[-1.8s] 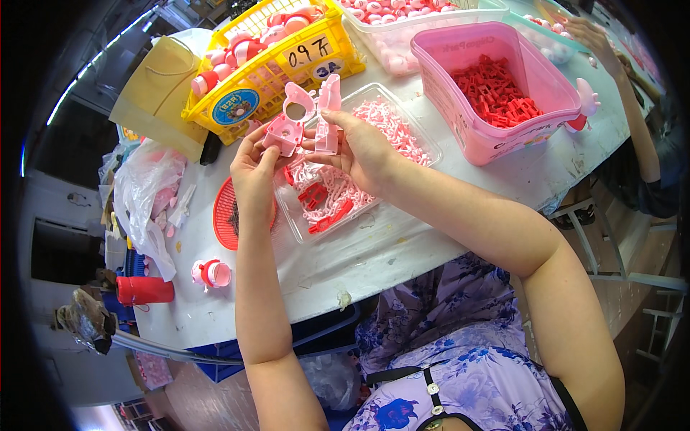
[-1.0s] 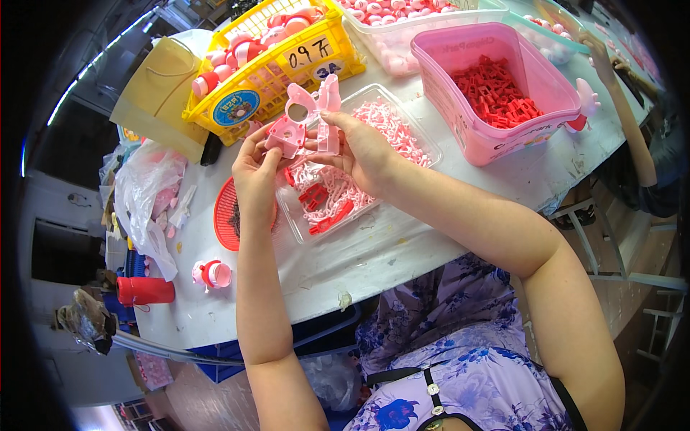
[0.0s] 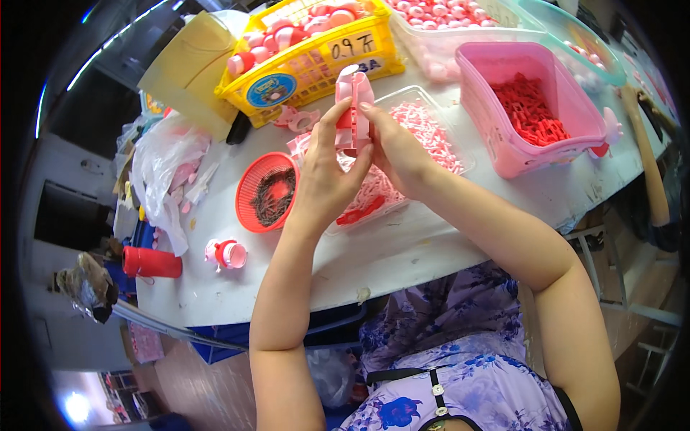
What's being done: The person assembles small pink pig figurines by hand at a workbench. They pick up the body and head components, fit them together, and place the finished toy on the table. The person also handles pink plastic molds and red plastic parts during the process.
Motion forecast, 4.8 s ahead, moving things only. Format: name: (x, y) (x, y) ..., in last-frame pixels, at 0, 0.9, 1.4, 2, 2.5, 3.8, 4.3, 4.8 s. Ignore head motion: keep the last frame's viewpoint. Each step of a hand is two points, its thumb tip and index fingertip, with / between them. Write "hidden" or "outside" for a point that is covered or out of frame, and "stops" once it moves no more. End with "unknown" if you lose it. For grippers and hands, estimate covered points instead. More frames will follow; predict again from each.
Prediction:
pink and red pig shell half with round hole: (346, 110) (289, 117) (295, 123) stops
solid pink pig shell half: (362, 108) (322, 121) stops
left hand: (368, 147)/(347, 102) (301, 135)/(288, 110) (313, 130)/(300, 110) (400, 159)/(388, 163) (404, 126)/(405, 127) (402, 121)/(401, 115) (405, 122)/(404, 121) (391, 149)/(390, 153)
right hand: (362, 104)/(339, 107) (333, 213)/(317, 202) (336, 216)/(320, 207) (381, 352)/(369, 344) (424, 325)/(402, 311) unknown

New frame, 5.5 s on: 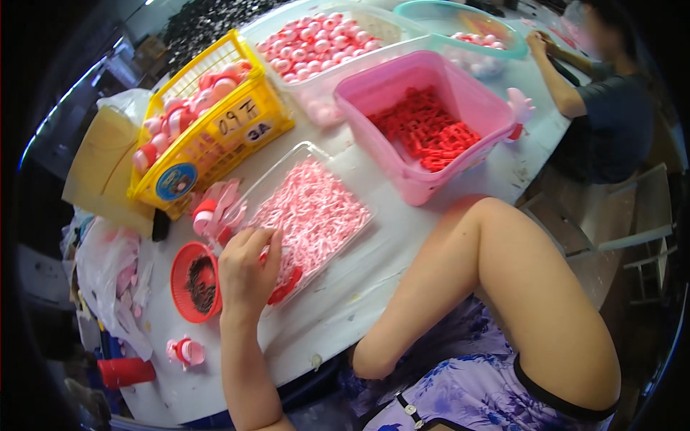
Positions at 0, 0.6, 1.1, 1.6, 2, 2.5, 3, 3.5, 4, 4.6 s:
pink and red pig shell half with round hole: (206, 213) (206, 213) (206, 213) (206, 213) (207, 210) (192, 199) (242, 194) (260, 199) (226, 199) (229, 213)
solid pink pig shell half: (227, 209) (227, 209) (227, 209) (227, 209) (227, 209) (227, 209) (275, 183) (274, 166) (269, 176) (270, 166)
left hand: (277, 235)/(272, 238) (279, 236)/(273, 237) (277, 237)/(272, 238) (203, 216)/(187, 202) (221, 212)/(200, 207) (206, 216)/(186, 218) (259, 222)/(225, 215) (281, 230)/(245, 202) (235, 224)/(221, 199) (199, 224)/(227, 193)

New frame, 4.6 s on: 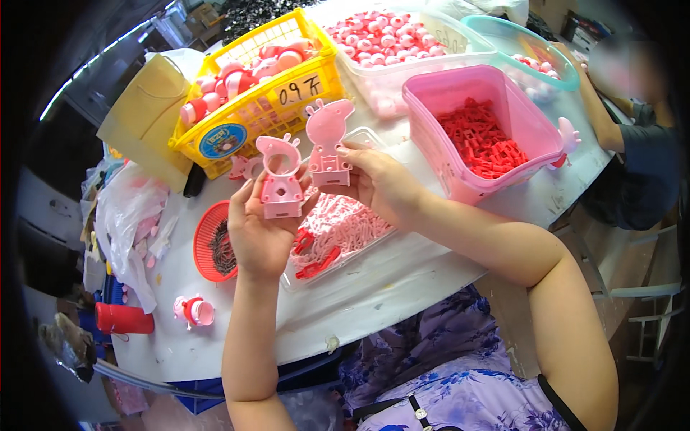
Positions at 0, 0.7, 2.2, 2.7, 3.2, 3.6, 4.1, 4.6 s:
solid pink pig shell half: (329, 143) (332, 142) (325, 140) (307, 153) (302, 162) (298, 166) (300, 162) (298, 160)
left hand: (248, 183)/(282, 159) (256, 183)/(285, 155) (322, 207)/(266, 159) (314, 202)/(265, 156) (314, 201)/(261, 163) (317, 203)/(282, 169) (312, 199)/(271, 160) (317, 204)/(277, 168)
right hand: (339, 148)/(318, 149) (347, 141)/(323, 152) (340, 142)/(320, 152) (317, 172)/(295, 159) (316, 180)/(296, 158) (314, 184)/(295, 162) stops

